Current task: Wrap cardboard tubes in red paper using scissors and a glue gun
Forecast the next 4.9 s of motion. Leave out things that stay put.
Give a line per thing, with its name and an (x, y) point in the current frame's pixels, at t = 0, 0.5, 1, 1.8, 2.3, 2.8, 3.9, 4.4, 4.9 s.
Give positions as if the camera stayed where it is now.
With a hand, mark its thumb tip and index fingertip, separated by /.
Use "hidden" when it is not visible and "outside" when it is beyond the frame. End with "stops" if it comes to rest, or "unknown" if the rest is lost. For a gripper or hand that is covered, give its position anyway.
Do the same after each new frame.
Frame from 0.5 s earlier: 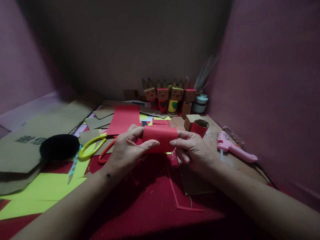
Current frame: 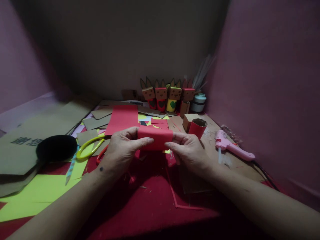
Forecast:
cardboard tube wrapped in red paper: (155, 139) (157, 140) (157, 141) (156, 144) (158, 144) (158, 146) (161, 146) (160, 152) (156, 144)
left hand: (156, 139)/(154, 132) (156, 140)/(155, 135) (159, 140)/(156, 134) (156, 140)/(156, 134) (159, 141)/(157, 134) (158, 143)/(158, 134) (149, 136)/(156, 126) (149, 141)/(161, 146) (144, 136)/(151, 137)
right hand: (164, 145)/(158, 138) (168, 141)/(168, 141) (167, 142)/(167, 142) (164, 147)/(157, 141) (167, 143)/(160, 136) (166, 145)/(159, 137) (173, 144)/(183, 146) (171, 150)/(183, 152) (177, 135)/(174, 136)

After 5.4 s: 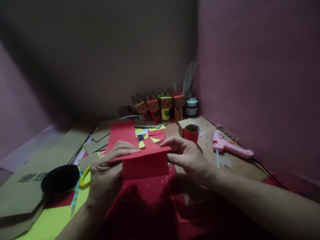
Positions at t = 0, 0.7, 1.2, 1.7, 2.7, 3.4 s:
cardboard tube wrapped in red paper: (146, 164) (143, 162) (147, 161) (148, 167) (154, 164) (157, 164)
left hand: (138, 158)/(140, 157) (140, 162)/(136, 154) (144, 160)/(142, 154) (143, 161)/(143, 157) (147, 161)/(147, 154) (152, 161)/(151, 153)
right hand: (162, 158)/(164, 148) (165, 160)/(171, 150) (171, 157)/(163, 155) (170, 159)/(168, 165) (158, 163)/(152, 159) (159, 161)/(154, 158)

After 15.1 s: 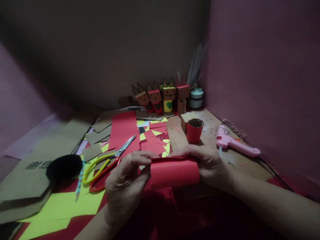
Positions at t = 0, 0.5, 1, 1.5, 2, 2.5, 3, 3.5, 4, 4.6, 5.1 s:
cardboard tube wrapped in red paper: (174, 172) (176, 169) (172, 172) (172, 172) (172, 170) (169, 168) (166, 162) (163, 158) (162, 159) stops
pink hot glue gun: (230, 141) (230, 141) (230, 141) (230, 141) (230, 141) (230, 141) (227, 138) (228, 169) (189, 168) (191, 167) (192, 167)
left hand: (150, 165)/(151, 166) (154, 159)/(153, 152) (156, 161)/(164, 158) (157, 172)/(167, 156) (161, 171)/(169, 156) (161, 168)/(166, 155) (160, 165)/(161, 153) (158, 160)/(161, 148) (160, 164)/(163, 151) (161, 166)/(165, 152) (162, 165)/(165, 152)
right hand: (180, 167)/(172, 158) (182, 163)/(175, 156) (180, 166)/(171, 163) (180, 164)/(170, 161) (182, 160)/(170, 160) (188, 162)/(171, 146) (232, 144)/(225, 130) (230, 190)/(211, 171) (191, 192)/(193, 211) unknown

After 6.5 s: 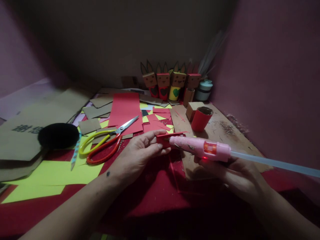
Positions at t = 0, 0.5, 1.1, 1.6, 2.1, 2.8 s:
pink hot glue gun: (202, 148) (211, 147) (203, 149) (213, 148) (217, 148) (225, 148)
right hand: (202, 163)/(189, 159) (207, 157)/(193, 141) (205, 162)/(191, 165) (212, 160)/(196, 140) (217, 160)/(205, 151) (224, 157)/(206, 141)

